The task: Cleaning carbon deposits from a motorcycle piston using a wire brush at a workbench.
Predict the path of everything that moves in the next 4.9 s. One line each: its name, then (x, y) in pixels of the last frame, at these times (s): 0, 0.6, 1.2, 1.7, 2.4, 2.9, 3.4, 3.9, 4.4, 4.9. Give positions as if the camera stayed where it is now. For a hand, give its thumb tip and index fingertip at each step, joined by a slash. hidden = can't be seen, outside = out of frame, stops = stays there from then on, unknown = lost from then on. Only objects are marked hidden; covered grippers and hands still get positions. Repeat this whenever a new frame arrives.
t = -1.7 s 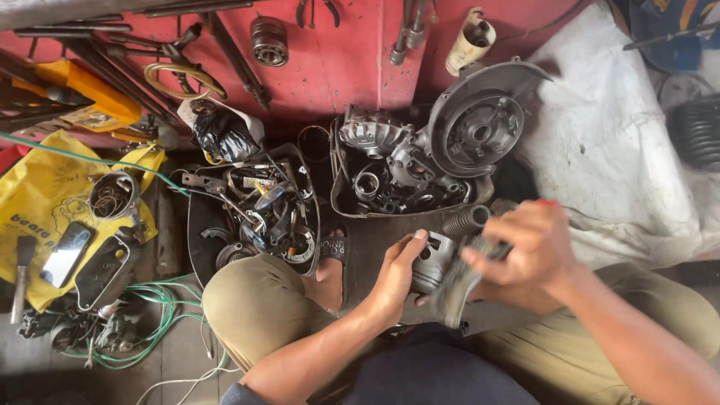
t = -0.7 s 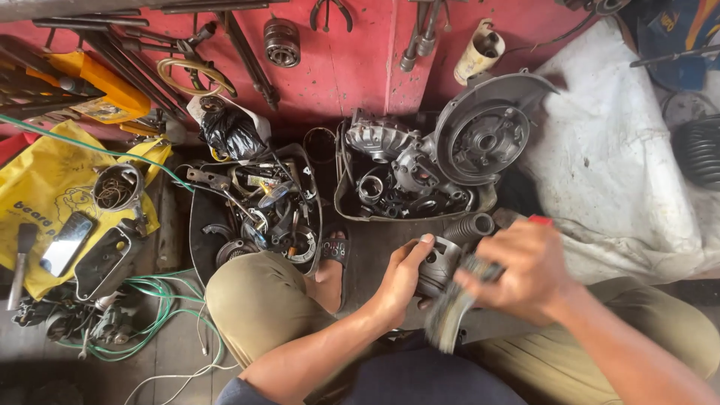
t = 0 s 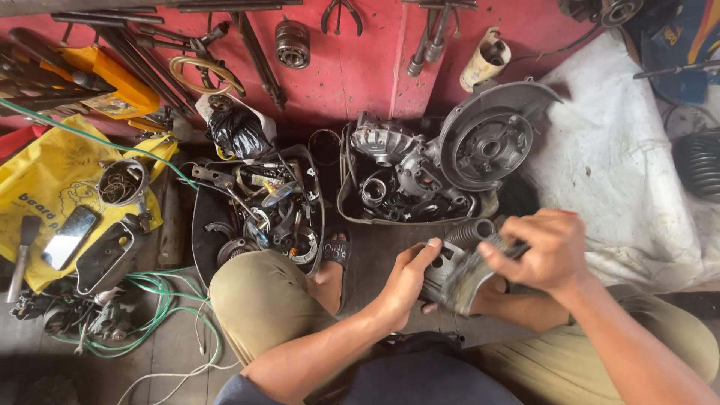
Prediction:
silver motorcycle piston: (442, 270) (441, 266) (456, 265) (465, 235) (520, 130) (469, 154) (442, 157) (473, 176) (480, 180) (474, 176)
wire brush with red handle: (477, 271) (460, 307) (477, 311) (512, 220) (575, 179) (515, 183) (508, 171) (545, 161) (545, 181) (531, 189)
left hand: (439, 239)/(439, 253) (436, 235)/(436, 265) (452, 230)/(444, 241) (447, 203)/(460, 187) (534, 98)/(521, 85) (463, 124)/(471, 107) (434, 136)/(435, 111) (464, 154)/(463, 127) (473, 158)/(476, 133) (473, 158)/(478, 133)
right hand: (478, 253)/(514, 256) (460, 280)/(489, 275) (477, 275)/(515, 272) (558, 215)/(526, 216) (579, 214)/(608, 145) (529, 214)/(536, 157) (513, 202)/(521, 146) (544, 194)/(563, 140) (547, 218)/(565, 167) (544, 228)/(554, 173)

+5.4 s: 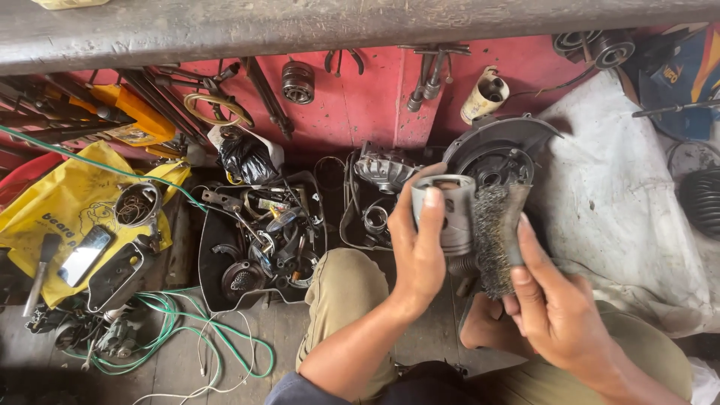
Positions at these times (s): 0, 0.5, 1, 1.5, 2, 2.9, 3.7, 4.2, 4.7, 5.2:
silver motorcycle piston: (444, 215) (461, 228) (483, 244) (477, 238) (446, 222) (458, 228) (467, 237) (493, 252) (491, 250) (455, 228)
wire brush with red handle: (503, 240) (526, 229) (555, 217) (542, 232) (507, 239) (521, 236) (532, 229) (578, 222) (567, 227) (514, 239)
left hand: (440, 195)/(452, 174) (450, 208)/(461, 181) (475, 222)/(479, 194) (470, 216)/(479, 190) (440, 205)/(452, 178) (451, 208)/(462, 183) (459, 218)/(469, 189) (486, 233)/(490, 201) (485, 234)/(491, 202) (454, 219)/(459, 182)
right hand: (522, 276)/(525, 222) (532, 264)/(542, 209) (552, 257)/(570, 203) (544, 271)/(561, 220) (521, 271)/(530, 218) (528, 272)/(539, 217) (540, 263)/(554, 212) (571, 260)/(598, 205) (568, 266)/(590, 211) (530, 277)/(540, 222)

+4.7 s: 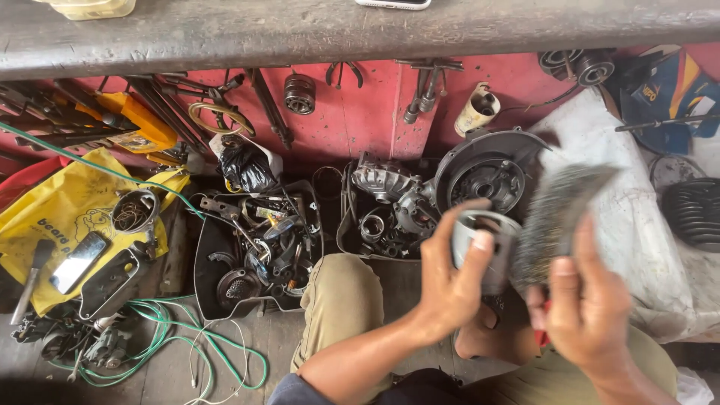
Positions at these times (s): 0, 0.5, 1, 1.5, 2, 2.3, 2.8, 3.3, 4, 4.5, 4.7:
silver motorcycle piston: (486, 250) (452, 228) (454, 229) (464, 239) (492, 258) (452, 230) (467, 243) (475, 248) (472, 249) (493, 263) (444, 232)
wire brush with red handle: (557, 230) (507, 242) (504, 252) (521, 239) (575, 229) (510, 246) (530, 235) (548, 226) (536, 243) (573, 228) (505, 247)
left hand: (480, 233)/(485, 205) (450, 219)/(455, 186) (449, 217)/(452, 183) (456, 228)/(456, 189) (489, 247)/(483, 207) (447, 219)/(449, 183) (461, 232)/(462, 194) (470, 238)/(467, 197) (470, 243)/(464, 199) (490, 260)/(479, 206) (444, 228)/(441, 184)
right hand: (559, 266)/(578, 214) (523, 277)/(532, 225) (520, 289)/(526, 238) (534, 274)/(545, 223) (568, 266)/(590, 216) (524, 280)/(532, 228) (538, 268)/(553, 217) (545, 262)/(566, 211) (542, 281)/(563, 234) (565, 263)/(590, 214) (519, 280)/(528, 228)

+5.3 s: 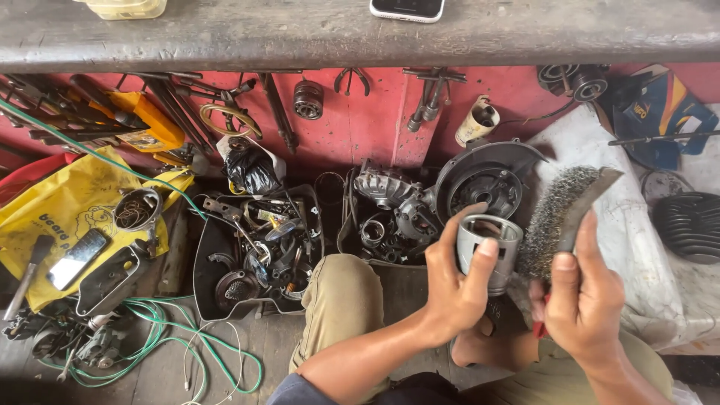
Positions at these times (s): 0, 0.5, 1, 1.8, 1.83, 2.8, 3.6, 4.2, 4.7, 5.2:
silver motorcycle piston: (489, 253) (473, 242) (447, 233) (474, 263) (479, 275) (506, 314) (466, 229) (428, 222) (411, 210) (427, 227)
wire brush with red handle: (564, 227) (529, 238) (500, 246) (532, 260) (537, 264) (573, 284) (522, 223) (474, 224) (453, 234) (470, 224)
left hand: (485, 238)/(481, 204) (473, 234)/(471, 196) (441, 219)/(441, 186) (466, 249)/(460, 203) (475, 259)/(465, 209) (522, 310)/(491, 248) (478, 210)/(468, 203) (427, 205)/(427, 189) (410, 189)/(411, 181) (429, 207)/(428, 196)
right hand: (556, 263)/(577, 216) (536, 269)/(550, 221) (513, 275)/(515, 227) (538, 291)/(542, 241) (541, 294)/(545, 244) (589, 318)/(604, 278) (532, 247)/(540, 196) (487, 246)/(490, 197) (471, 255)/(466, 212) (486, 248)/(486, 202)

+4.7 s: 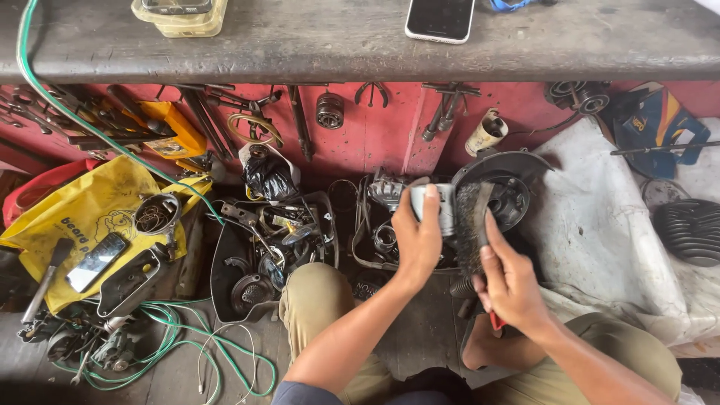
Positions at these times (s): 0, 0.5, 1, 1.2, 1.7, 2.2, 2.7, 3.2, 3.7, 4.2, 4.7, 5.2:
silver motorcycle piston: (434, 209) (450, 224) (472, 243) (442, 220) (440, 226) (459, 240) (468, 246) (459, 237) (439, 223) (452, 231) (442, 228) (465, 247)
wire brush with red handle: (474, 231) (489, 222) (521, 211) (478, 243) (481, 234) (504, 220) (515, 214) (505, 222) (478, 235) (491, 227) (480, 233) (507, 215)
left hand: (435, 190)/(433, 183) (453, 205)/(449, 197) (471, 224)/(467, 213) (445, 206)/(445, 196) (440, 211)/(442, 199) (457, 223)/(455, 210) (467, 230)/(463, 216) (458, 223)/(454, 203) (439, 213)/(436, 194) (446, 219)/(452, 201) (437, 218)/(443, 202) (453, 230)/(460, 212)
right hand: (491, 250)/(486, 210) (505, 244)/(504, 202) (519, 237)/(529, 195) (493, 261)/(498, 218) (492, 259)/(497, 217) (507, 244)/(518, 202) (516, 238)/(527, 198) (509, 246)/(519, 203) (498, 255)/(494, 214) (504, 249)/(507, 207) (496, 257)/(495, 215) (509, 244)/(522, 206)

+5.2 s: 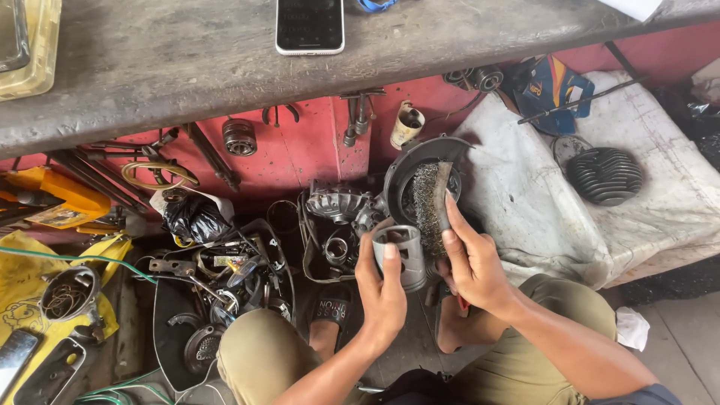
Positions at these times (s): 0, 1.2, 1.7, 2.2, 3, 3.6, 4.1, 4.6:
silver motorcycle piston: (399, 258) (402, 265) (371, 248) (397, 265) (392, 258) (377, 251) (408, 278) (427, 287)
wire brush with red handle: (433, 214) (437, 213) (411, 246) (431, 226) (429, 228) (408, 259) (436, 284) (437, 322)
left hand: (382, 244)/(388, 222) (385, 254)/(390, 228) (353, 239)/(365, 219) (378, 251)/(385, 228) (383, 247)/(386, 225) (356, 224)/(384, 230) (404, 246)/(422, 266) (419, 259)/(423, 288)
right hand: (442, 241)/(444, 202) (448, 240)/(448, 200) (431, 268)/(423, 227) (441, 254)/(441, 215) (444, 254)/(441, 211) (432, 278)/(417, 239) (449, 264)/(448, 251) (440, 286)/(456, 285)

